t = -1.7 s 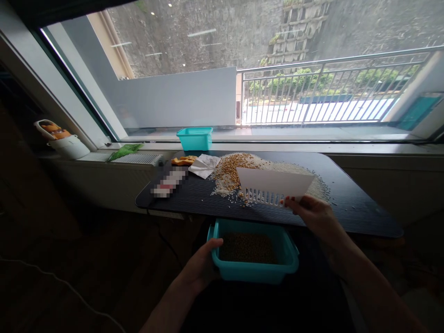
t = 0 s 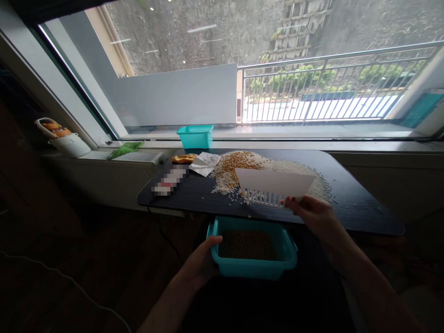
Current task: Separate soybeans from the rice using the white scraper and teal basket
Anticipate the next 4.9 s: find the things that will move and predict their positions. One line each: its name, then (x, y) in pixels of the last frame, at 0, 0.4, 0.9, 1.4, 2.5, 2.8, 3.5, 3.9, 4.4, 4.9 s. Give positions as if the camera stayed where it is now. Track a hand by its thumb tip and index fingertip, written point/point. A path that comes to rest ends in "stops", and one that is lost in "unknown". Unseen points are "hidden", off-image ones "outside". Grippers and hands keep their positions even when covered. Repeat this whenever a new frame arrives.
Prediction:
white slotted scraper: (272, 187) (272, 190) (269, 186) (283, 178) (295, 203) (276, 184) (275, 197) (278, 184) (275, 176) (267, 178)
right hand: (286, 200)/(285, 202) (285, 205)/(284, 207) (280, 203)/(279, 205) (290, 193)/(290, 194) (309, 220)/(306, 217) (288, 198)/(287, 200) (290, 211)/(288, 212) (288, 199)/(287, 201) (286, 190)/(285, 191) (279, 189)/(279, 193)

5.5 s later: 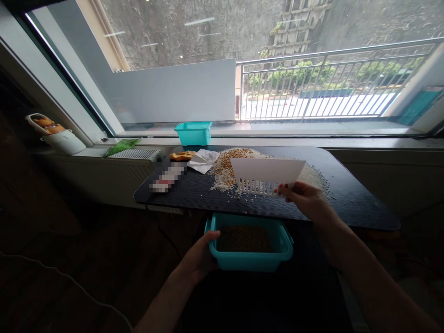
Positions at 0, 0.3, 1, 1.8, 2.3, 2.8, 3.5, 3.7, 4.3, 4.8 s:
white slotted scraper: (265, 175) (259, 181) (279, 170) (269, 173) (273, 178) (278, 184) (281, 186) (283, 193) (273, 191) (277, 181)
right hand: (278, 187)/(277, 189) (275, 191)/(272, 193) (287, 183)/(287, 183) (280, 184)/(280, 187) (285, 190)/(284, 193) (291, 197)/(290, 200) (292, 201)/(291, 200) (297, 209)/(294, 207) (280, 211)/(282, 212) (280, 197)/(284, 204)

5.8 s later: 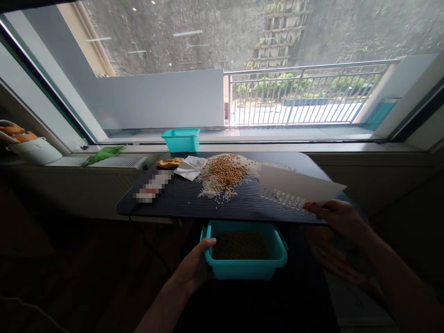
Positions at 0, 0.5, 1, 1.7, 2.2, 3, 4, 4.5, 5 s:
white slotted scraper: (296, 188) (289, 173) (305, 187) (285, 172) (273, 162) (276, 171) (261, 201) (253, 183) (256, 187)
teal basket with grains inside: (243, 250) (250, 252) (254, 253) (250, 252) (249, 252) (249, 250) (241, 251) (228, 252) (231, 252)
left hand: (215, 237)/(222, 239) (221, 236)/(227, 239) (226, 237)/(232, 240) (221, 237)/(227, 239) (220, 237)/(226, 239) (220, 236)/(227, 238) (212, 239)/(219, 241) (199, 242)/(206, 242) (201, 244)/(208, 241)
right hand: (304, 204)/(308, 207) (302, 183)/(301, 183) (322, 200)/(320, 203) unknown

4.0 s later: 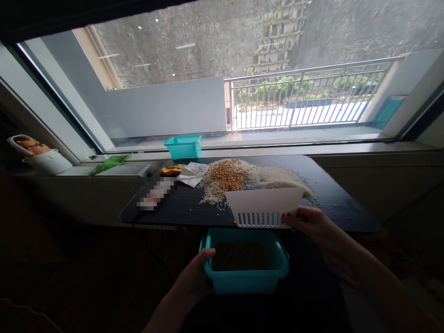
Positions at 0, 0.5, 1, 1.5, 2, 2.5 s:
white slotted scraper: (264, 207) (255, 189) (258, 193) (252, 209) (240, 198) (214, 193)
teal basket with grains inside: (245, 261) (231, 261) (234, 262) (235, 262) (231, 261) (225, 259)
left hand: (214, 248)/(222, 250) (201, 251)/(208, 251) (203, 253)/(211, 250) (204, 253)/(212, 252) (200, 254)/(209, 251) (194, 253)/(203, 252)
right hand: (283, 217)/(282, 218) (267, 201)/(268, 205) (270, 207)/(271, 211) (268, 221)/(267, 224) (253, 210)/(253, 214) (226, 202)/(228, 208)

